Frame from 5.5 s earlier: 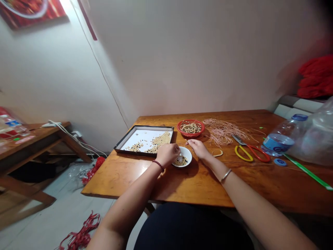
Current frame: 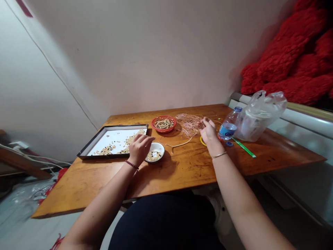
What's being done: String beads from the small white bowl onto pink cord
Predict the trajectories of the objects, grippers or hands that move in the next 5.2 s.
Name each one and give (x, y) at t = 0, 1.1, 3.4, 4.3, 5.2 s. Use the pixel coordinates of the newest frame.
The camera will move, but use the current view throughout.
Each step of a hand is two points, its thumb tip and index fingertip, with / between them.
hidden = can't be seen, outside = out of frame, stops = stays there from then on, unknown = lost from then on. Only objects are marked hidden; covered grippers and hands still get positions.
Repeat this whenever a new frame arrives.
pink cord strung with beads: (181, 144) (159, 179) (178, 167) (185, 159) (186, 162)
scissors with yellow and red handles: (204, 140) (204, 140) hidden (202, 188) (191, 182)
left hand: (153, 140)/(156, 139) (118, 180)/(116, 179) (174, 169)/(173, 168) (182, 160)/(180, 161) (187, 166)/(186, 164)
right hand: (202, 118)/(205, 120) (215, 142)/(215, 144) unknown

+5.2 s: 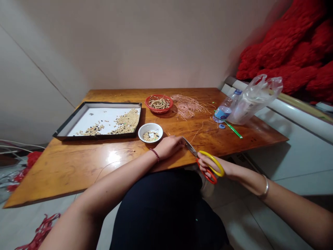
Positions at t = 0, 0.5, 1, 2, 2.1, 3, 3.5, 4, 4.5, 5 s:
pink cord strung with beads: (183, 142) (185, 145) (186, 145) (186, 145) (186, 145) (185, 145) (185, 145) (182, 141) (182, 145) (161, 157)
scissors with yellow and red handles: (204, 160) (205, 163) (204, 162) (203, 163) (203, 163) (218, 150) (198, 126) (202, 129) stops
left hand: (184, 146)/(183, 145) (185, 147)/(184, 147) (186, 147)/(185, 147) (185, 146)/(184, 147) (185, 146)/(184, 147) (184, 146)/(183, 147) (183, 146)/(182, 147) (184, 144)/(182, 146) (184, 145)/(183, 143) (123, 152)/(124, 147)
right hand: (198, 153)/(205, 169) (205, 155)/(208, 176) (203, 153)/(206, 173) (205, 150)/(208, 173) (205, 150)/(208, 173) (228, 137)/(212, 160) (199, 129)/(203, 127) (183, 145)/(181, 143) (184, 144)/(183, 147) (185, 144)/(185, 147)

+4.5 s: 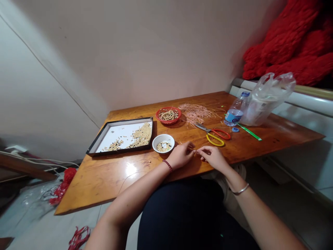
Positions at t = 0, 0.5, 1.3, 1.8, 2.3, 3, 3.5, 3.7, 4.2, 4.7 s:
pink cord strung with beads: (195, 151) (176, 165) (176, 167) (184, 152) (188, 148) stops
left hand: (197, 151)/(196, 149) (143, 161)/(142, 156) (124, 188)/(123, 192) (154, 155)/(154, 156) (185, 133)/(183, 127) (176, 129)/(176, 130) (178, 131)/(176, 126) (178, 131)/(176, 126) (178, 132)/(176, 133) (184, 138)/(183, 138)
right hand: (197, 150)/(197, 153) (198, 150)/(199, 153) (202, 148)/(202, 151) (205, 118)/(203, 124) (183, 126)/(183, 125) (181, 131)/(181, 134) (179, 135)/(177, 137) (179, 136)/(178, 138) (181, 131)/(181, 134) (182, 130)/(180, 132)

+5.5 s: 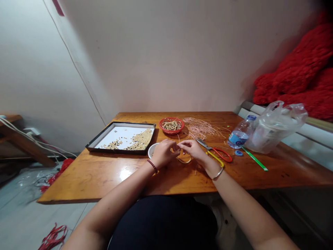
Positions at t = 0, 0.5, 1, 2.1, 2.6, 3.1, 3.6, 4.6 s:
pink cord strung with beads: (184, 160) (183, 161) (183, 160) (184, 144) (186, 143) (187, 144) (186, 142) (184, 148)
left hand: (179, 150)/(176, 151) (181, 149)/(181, 145) (179, 147)/(180, 145) (173, 139)/(172, 140) (171, 140)/(171, 141) (171, 142)/(171, 143) (171, 142)/(171, 143) (174, 143)/(175, 144)
right hand: (178, 145)/(177, 148) (179, 144)/(178, 147) (180, 144)/(179, 146) (189, 135)/(190, 138) (192, 133)/(193, 137) (194, 134)/(194, 137) (194, 133)/(194, 135) (192, 134)/(191, 136)

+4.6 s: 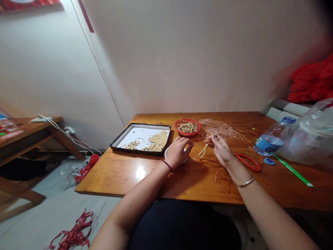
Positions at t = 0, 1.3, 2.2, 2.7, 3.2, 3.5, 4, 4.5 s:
pink cord strung with beads: (203, 151) (201, 153) (200, 158) (201, 158) (200, 159) (200, 158) (199, 158) (200, 155)
left hand: (193, 145)/(193, 146) (197, 145)/(195, 148) (195, 144)/(194, 146) (196, 146)/(192, 147) (200, 151)/(201, 149) (198, 147)/(198, 150) (198, 144)/(197, 145) (193, 139)/(192, 142)
right hand: (212, 136)/(211, 139) (204, 140)/(205, 144) (203, 141)/(205, 145) (201, 143)/(203, 147) (201, 143)/(204, 147) (202, 142)/(203, 147) stops

